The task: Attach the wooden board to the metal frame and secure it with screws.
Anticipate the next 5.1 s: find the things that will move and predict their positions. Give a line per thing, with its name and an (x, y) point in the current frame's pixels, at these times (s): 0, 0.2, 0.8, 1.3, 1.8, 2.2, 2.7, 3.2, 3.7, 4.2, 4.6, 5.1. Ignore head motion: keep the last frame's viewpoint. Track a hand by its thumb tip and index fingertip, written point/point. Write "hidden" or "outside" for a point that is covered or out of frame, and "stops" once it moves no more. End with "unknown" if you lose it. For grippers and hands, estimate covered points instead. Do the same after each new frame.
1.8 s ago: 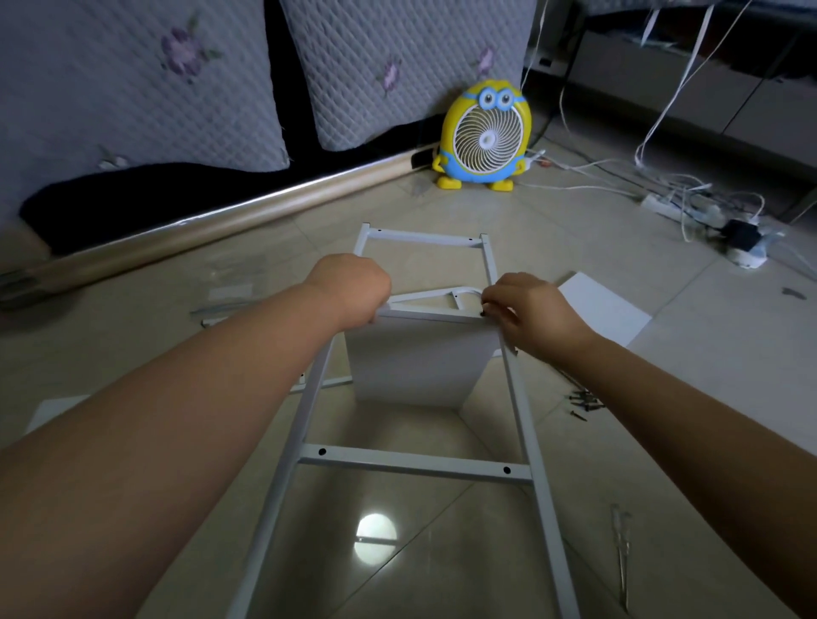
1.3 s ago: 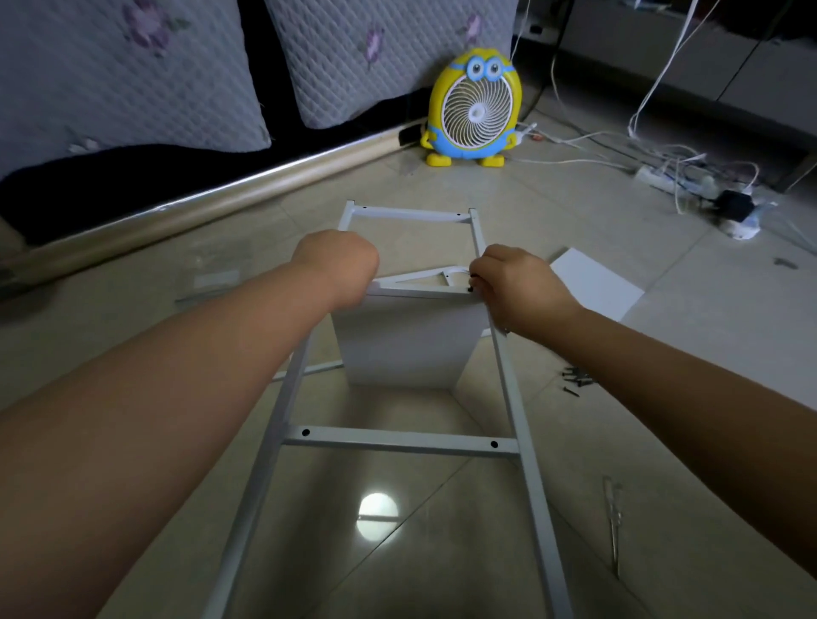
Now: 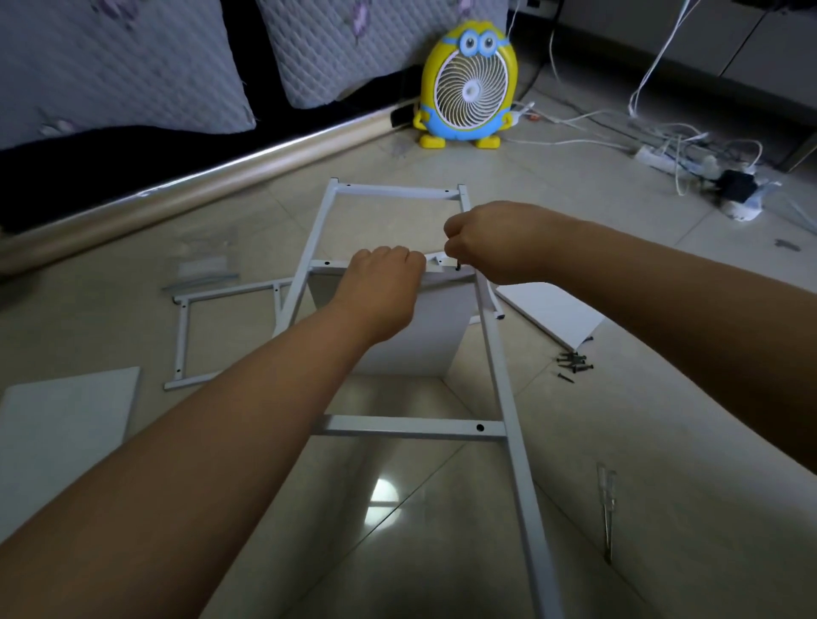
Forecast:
white ladder-shaped metal frame: (398, 426) (398, 429) (396, 430) (392, 423) (380, 427) (384, 419) (384, 423) (377, 422) (371, 418) (370, 406) (372, 411) (362, 417)
white wooden board: (408, 334) (413, 335) (405, 330) (411, 331) (412, 335) (419, 337) (417, 332) (414, 329) (413, 326) (405, 328) (402, 327) (399, 320)
left hand: (403, 274)/(416, 259) (405, 273)/(416, 259) (405, 270)/(409, 276) (408, 266)/(404, 280) (428, 284)/(421, 262) (424, 273)/(434, 261) (459, 251)/(467, 250) (454, 249)/(465, 242) (461, 248)/(470, 243) (455, 247)/(461, 237) (464, 247)/(465, 241) (469, 252)/(449, 251)
right hand: (469, 246)/(460, 249) (457, 250)/(455, 251) (451, 274)/(481, 237) (482, 314)/(475, 340) (480, 311)/(483, 338) (483, 313)/(464, 325) (487, 326)/(462, 315) (481, 328)/(468, 309) (478, 323)/(468, 340) (483, 302)/(478, 323) (486, 306)/(480, 328) (483, 305)/(466, 325)

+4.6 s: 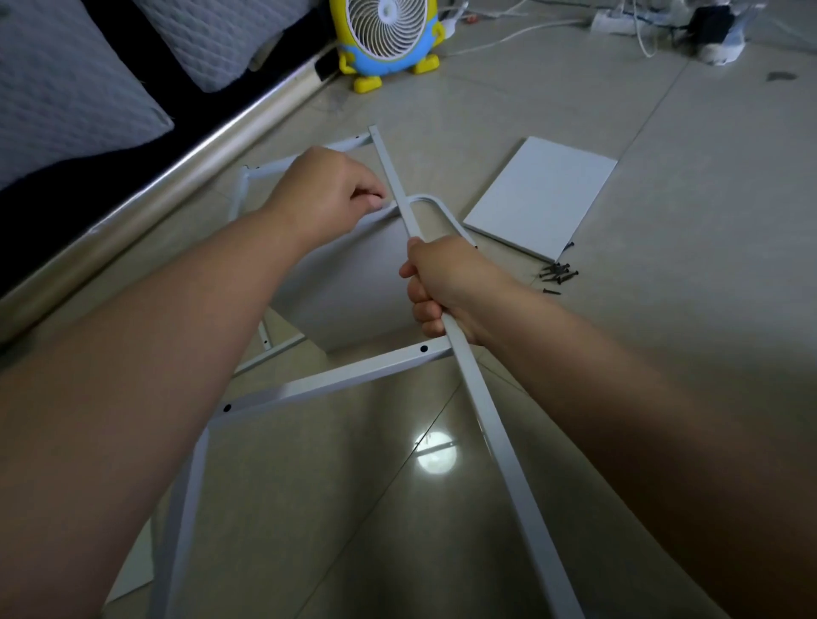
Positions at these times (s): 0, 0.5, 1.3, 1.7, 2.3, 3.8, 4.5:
white ladder-shaped metal frame: (328, 379) (320, 387) (327, 384) (321, 384) (351, 376) (351, 387) (347, 386)
white wooden board: (345, 288) (341, 282) (349, 290) (335, 282) (365, 296) (369, 294) (358, 288)
clear-handled screwdriver: (608, 420) (608, 420) (608, 420) (608, 420) (608, 420) (503, 127) (448, 151)
left hand: (380, 188)/(383, 181) (389, 191)/(371, 196) (384, 191)/(365, 192) (382, 200)/(368, 203) (392, 188)/(371, 195) (386, 187)/(387, 185) (389, 195)/(396, 194)
right hand: (412, 243)/(405, 268) (407, 244)/(397, 269) (407, 241)/(402, 270) (408, 242)/(403, 271) (577, 342)/(595, 350) (526, 140)/(528, 147) (476, 157)/(477, 165)

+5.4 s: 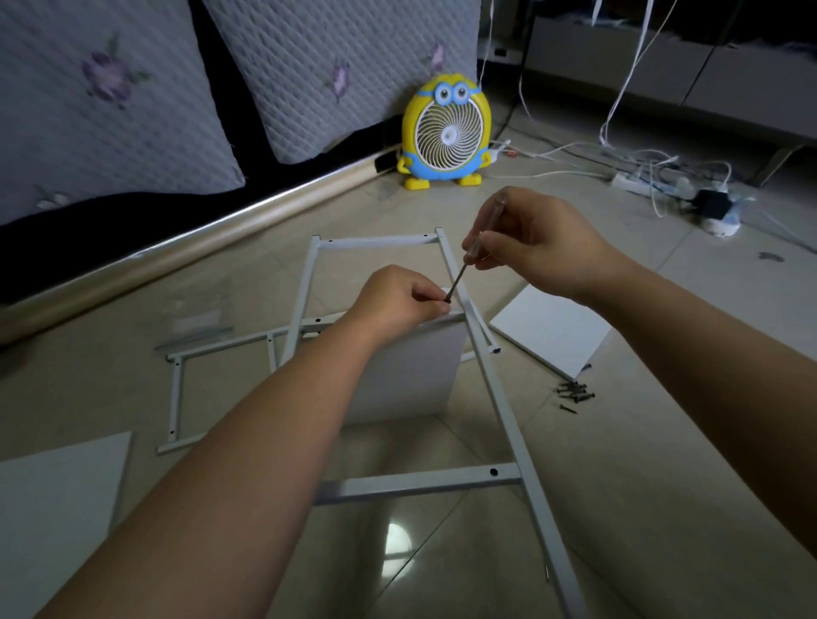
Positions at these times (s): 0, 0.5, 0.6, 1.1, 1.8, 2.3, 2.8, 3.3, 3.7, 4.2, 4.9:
clear-handled screwdriver: (472, 253) (448, 244) (451, 243) (449, 244) (452, 249) (451, 256) (451, 251) (453, 255) (454, 251) (464, 253) (469, 262)
left hand: (447, 302)/(446, 293) (446, 302)/(447, 296) (446, 302)/(448, 296) (441, 305)/(439, 309) (431, 307)/(427, 306) (433, 314)/(428, 308) (435, 318)/(430, 319) stops
right hand: (480, 236)/(472, 238) (451, 234)/(447, 234) (454, 233)/(444, 234) (438, 224)/(453, 220) (435, 235)/(456, 242) (422, 211)/(469, 212) (434, 210)/(436, 223) (439, 240)/(463, 232) (434, 205)/(467, 226) (474, 237)/(467, 234) (471, 238)/(477, 251)

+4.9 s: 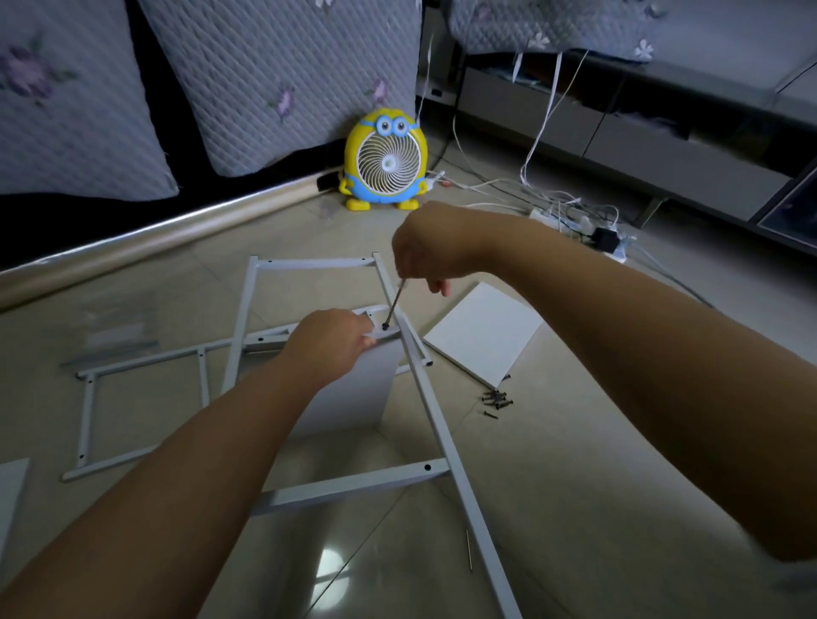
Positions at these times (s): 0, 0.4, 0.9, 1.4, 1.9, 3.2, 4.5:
white ladder-shaped metal frame: (342, 486) (342, 490) (332, 487) (340, 487) (340, 487) hidden (330, 468)
white wooden board: (347, 393) (344, 395) (330, 390) (333, 391) (331, 392) (333, 391) (319, 373)
black screw: (386, 327) (386, 328) (381, 326) (383, 328) (380, 329) (377, 312) (377, 312)
clear-handled screwdriver: (402, 285) (412, 287) (396, 282) (380, 284) (371, 294) (496, 310) (427, 400)
left hand: (372, 327)/(367, 332) (374, 328)/(364, 338) (350, 333)/(330, 340) (352, 334)/(330, 346) (351, 332)/(327, 340) (339, 327)/(337, 325) (253, 306)/(261, 316)
right hand: (404, 264)/(410, 274) (402, 248)/(422, 263) (374, 245)/(392, 234) (385, 266)/(388, 257) (399, 257)/(405, 266) (475, 224)/(477, 243) (399, 342)/(391, 363)

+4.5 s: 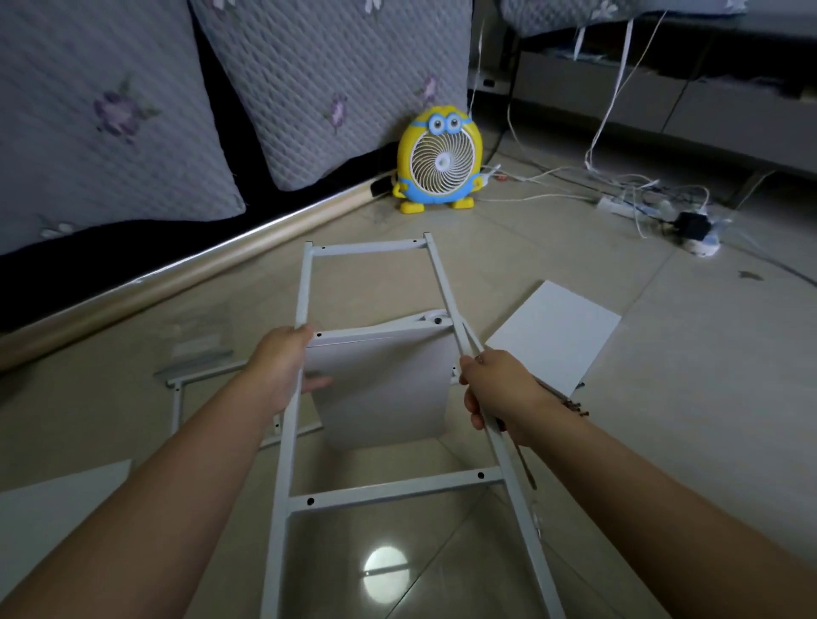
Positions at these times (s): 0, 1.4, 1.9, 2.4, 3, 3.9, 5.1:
white ladder-shaped metal frame: (397, 489) (362, 503) (358, 501) (359, 497) (367, 498) (430, 487) (430, 495)
white wooden board: (382, 388) (398, 382) (396, 384) (400, 382) (399, 383) (377, 396) (365, 402)
clear-handled screwdriver: (520, 453) (595, 461) (601, 461) (553, 500) stops
black screw: hidden hidden hidden (557, 454) (494, 416) (350, 328) (317, 344)
left hand: (316, 320)/(324, 330) (355, 344)/(332, 333) (355, 343)/(328, 324) (354, 345)/(329, 325) (358, 340)/(337, 324) (314, 354)/(327, 332) (305, 355)/(294, 360)
right hand: (465, 356)/(457, 378) (545, 441)/(546, 432) (549, 445)/(550, 441) (567, 455)/(569, 446) (540, 422)/(539, 422) (355, 308)/(348, 305) (319, 329)/(308, 322)

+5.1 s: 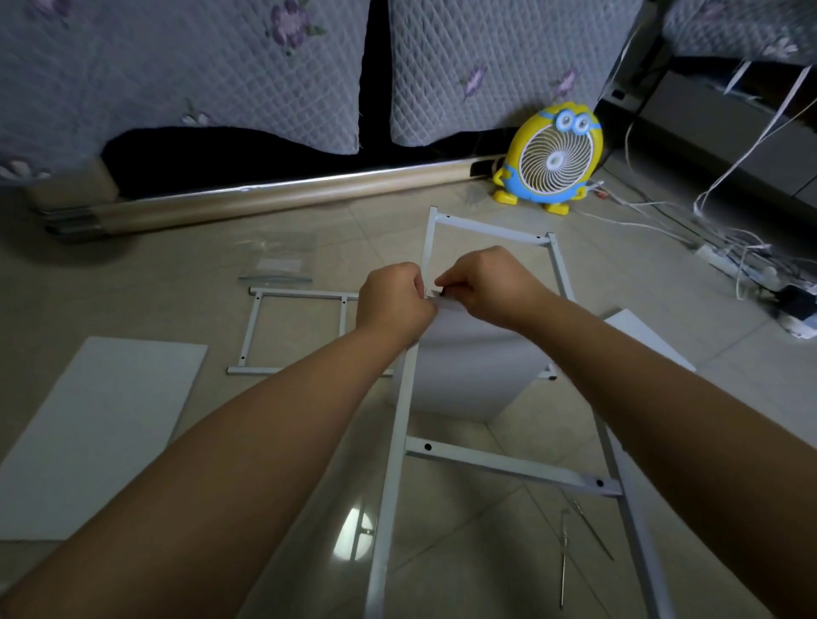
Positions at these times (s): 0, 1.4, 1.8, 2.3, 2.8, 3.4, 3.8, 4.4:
white ladder-shaped metal frame: (513, 466) (518, 462) (516, 459) (518, 463) (494, 455) (462, 447) (454, 446) (465, 452)
white wooden board: (468, 361) (476, 363) (476, 364) (473, 361) (479, 362) (491, 366) stops
clear-handled screwdriver: (590, 526) (590, 526) (590, 526) (590, 526) (590, 526) (568, 492) (597, 437) (664, 309)
left hand: (419, 301)/(418, 300) (431, 304)/(428, 301) (431, 301)/(428, 298) (432, 304)/(427, 300) (436, 297)/(436, 283) (431, 300)/(453, 264) (430, 316)/(460, 269) (438, 317)/(466, 269)
right hand: (444, 280)/(430, 271) (449, 278)/(442, 277) (447, 274)/(451, 276) (442, 281)/(449, 283) (621, 282)/(630, 320) (574, 505)/(572, 489) (570, 525)/(564, 500) (674, 292)/(674, 277)

